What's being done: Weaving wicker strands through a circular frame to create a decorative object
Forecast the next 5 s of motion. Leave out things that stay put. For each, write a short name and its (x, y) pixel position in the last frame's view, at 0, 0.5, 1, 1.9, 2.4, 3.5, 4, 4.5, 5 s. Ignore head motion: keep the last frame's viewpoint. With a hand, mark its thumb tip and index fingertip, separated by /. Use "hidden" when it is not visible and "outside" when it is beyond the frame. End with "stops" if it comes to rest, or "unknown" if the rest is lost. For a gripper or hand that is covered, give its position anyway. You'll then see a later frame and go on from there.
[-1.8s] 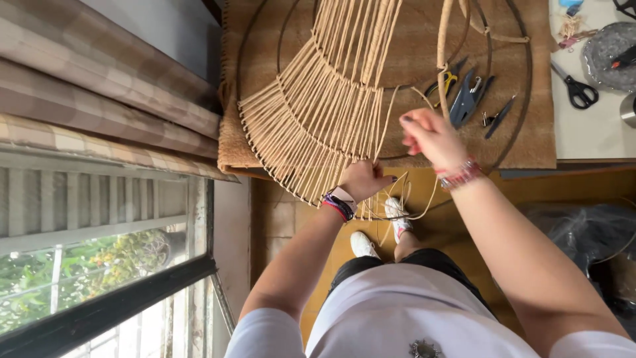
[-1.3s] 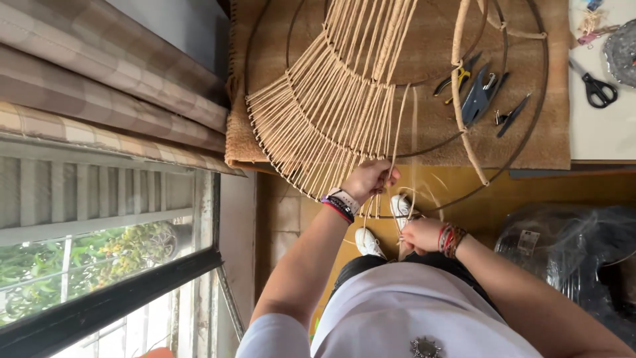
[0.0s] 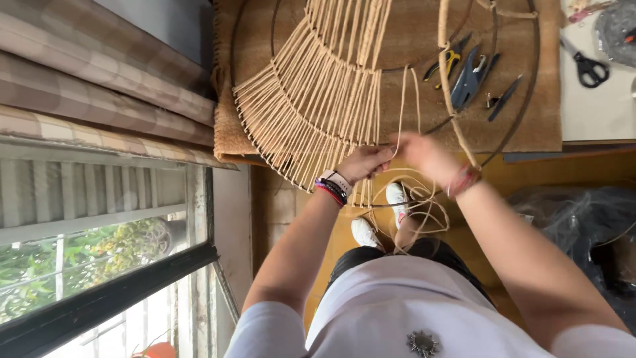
long loose tan wicker strand: (396, 152) (399, 163) (405, 161) (414, 169) (393, 156) (394, 157) (393, 171) (393, 173) (388, 187)
left hand: (395, 151)/(389, 170) (390, 159)/(401, 164) (381, 157)/(383, 169) (395, 157)/(391, 179) (392, 157)/(401, 167) (388, 160)/(394, 175) (392, 166)/(408, 177) (399, 167)/(404, 183) (391, 169)/(402, 181)
right hand: (402, 146)/(387, 148) (401, 185)/(401, 195) (454, 213)/(452, 206) (441, 189)/(443, 200) (404, 173)/(406, 179) (410, 174)/(399, 195) (430, 232)/(433, 242) (415, 220)/(415, 225) (420, 219)/(422, 223)

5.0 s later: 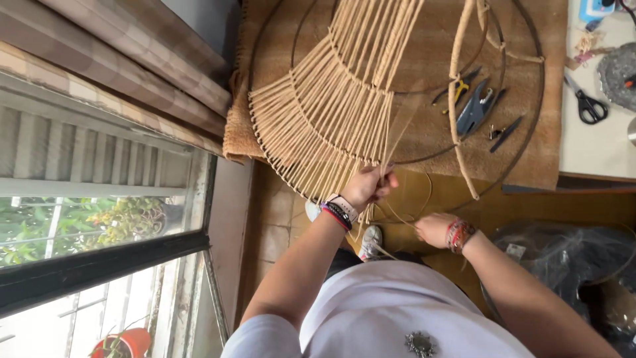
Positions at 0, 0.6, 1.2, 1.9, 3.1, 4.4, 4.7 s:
long loose tan wicker strand: (384, 189) (386, 201) (380, 139) (400, 121) (400, 19) (419, 100) (421, 123)
left hand: (389, 170)/(397, 183) (392, 182)/(380, 170) (368, 172)/(378, 142) (415, 129)/(410, 129) outside (399, 133)/(400, 143) (386, 134)/(394, 144)
right hand: (411, 224)/(413, 229) (406, 195)/(403, 171) (394, 93)/(395, 97) (397, 73)/(401, 78) outside outside (478, 46)/(448, 46)

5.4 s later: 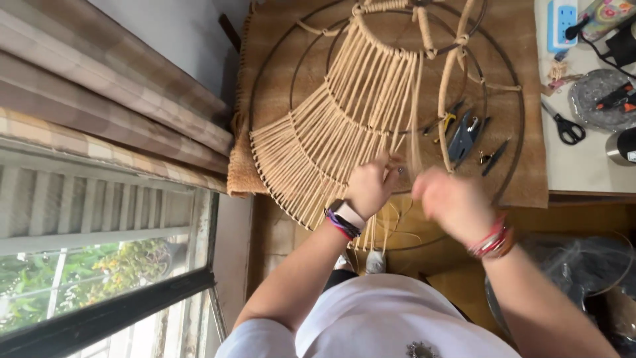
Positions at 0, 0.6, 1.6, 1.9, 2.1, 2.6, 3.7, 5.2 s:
long loose tan wicker strand: (414, 169) (414, 175) (402, 156) (409, 145) (403, 181) (410, 188) (418, 176) (398, 169)
left hand: (405, 173)/(398, 172) (407, 176)/(401, 187) (402, 162)/(393, 175) (406, 162)/(400, 161) (401, 164)/(417, 173) (401, 161)/(405, 174) (412, 171)/(400, 182) (393, 159)/(401, 172)
right hand: (430, 192)/(424, 196) (413, 228)/(409, 230) (417, 211)/(411, 198) (414, 148)/(407, 160) (422, 231)/(420, 239) (423, 222)/(421, 225) (419, 180)/(405, 185) (401, 183)/(401, 174)

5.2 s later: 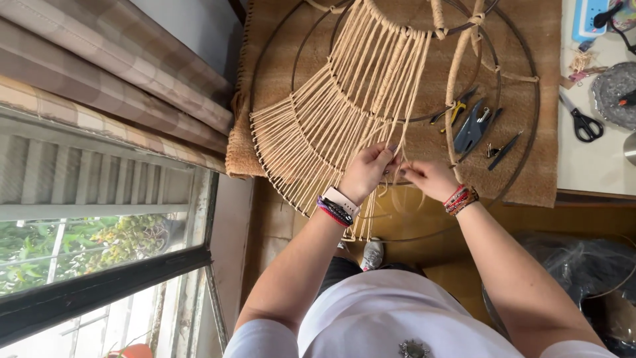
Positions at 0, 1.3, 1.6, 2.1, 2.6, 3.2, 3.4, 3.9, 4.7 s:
long loose tan wicker strand: (399, 162) (409, 144) (425, 150) (399, 160) (420, 164) (422, 147) (391, 167) (431, 164) (411, 160)
left hand: (394, 152)/(401, 165) (399, 164)/(387, 154) (410, 161)/(400, 155) (403, 150)/(413, 164) (399, 149)/(403, 157) (403, 156)/(398, 158) (401, 154)/(413, 158) (400, 167)/(391, 158) (395, 157)/(394, 163)
right hand: (402, 177)/(402, 168) (431, 130)/(418, 122) (436, 48)/(415, 62) (418, 212)/(418, 223) (436, 96)/(427, 115) (467, 105)/(446, 103) (415, 209)/(406, 211) (460, 149)/(442, 166) (429, 182)/(415, 170)

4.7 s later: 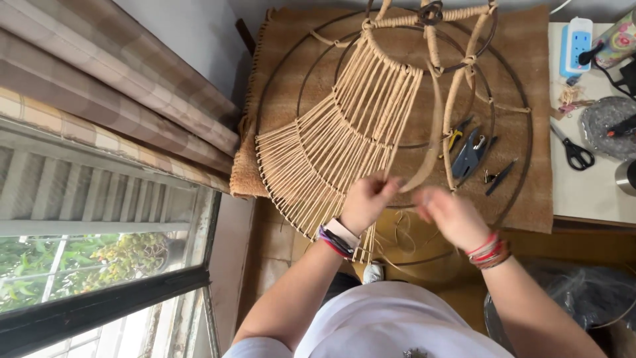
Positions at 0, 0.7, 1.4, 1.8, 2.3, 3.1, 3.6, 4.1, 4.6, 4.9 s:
long loose tan wicker strand: (412, 184) (408, 149) (406, 116) (395, 138) (408, 85) (400, 192) (412, 183) (418, 212) (420, 200) (404, 210)
left hand: (397, 181)/(396, 187) (387, 187)/(394, 148) (397, 163)/(404, 122) (418, 48)/(406, 66) (428, 45)/(428, 56) (382, 184)/(386, 191) (405, 183)/(409, 197) (398, 183)/(403, 193) (412, 192)/(392, 205) (415, 196)/(406, 218)
right hand: (430, 206)/(416, 194) (412, 139)/(410, 139) (410, 102)/(407, 101) (405, 86)/(400, 95) (414, 95)/(414, 102) (427, 189)/(420, 192) (443, 160)/(417, 146) (435, 181)/(420, 191) (438, 186)/(422, 174) (410, 237)/(416, 250)

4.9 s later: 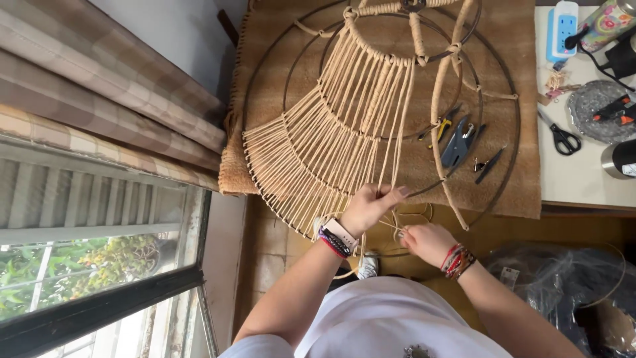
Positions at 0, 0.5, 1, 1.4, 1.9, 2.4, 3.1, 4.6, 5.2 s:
long loose tan wicker strand: (395, 204) (408, 180) (412, 187) (410, 201) (409, 188) (422, 200) (405, 177) (402, 185) (406, 182)
left hand: (405, 189)/(397, 212) (391, 186)/(387, 190) (400, 194)/(383, 198) (402, 199)/(392, 202) (397, 186)/(379, 192) (391, 193)/(379, 197) (396, 197)/(385, 192) (397, 186)/(385, 208) (377, 178)/(393, 185)
right hand: (402, 230)/(408, 243) (422, 132)/(408, 141) (429, 167)/(415, 164) (421, 191)/(405, 174) (415, 191)/(403, 183) (435, 169)/(410, 160) (399, 113)/(384, 111) (411, 206)/(408, 208) (407, 184)/(408, 201)

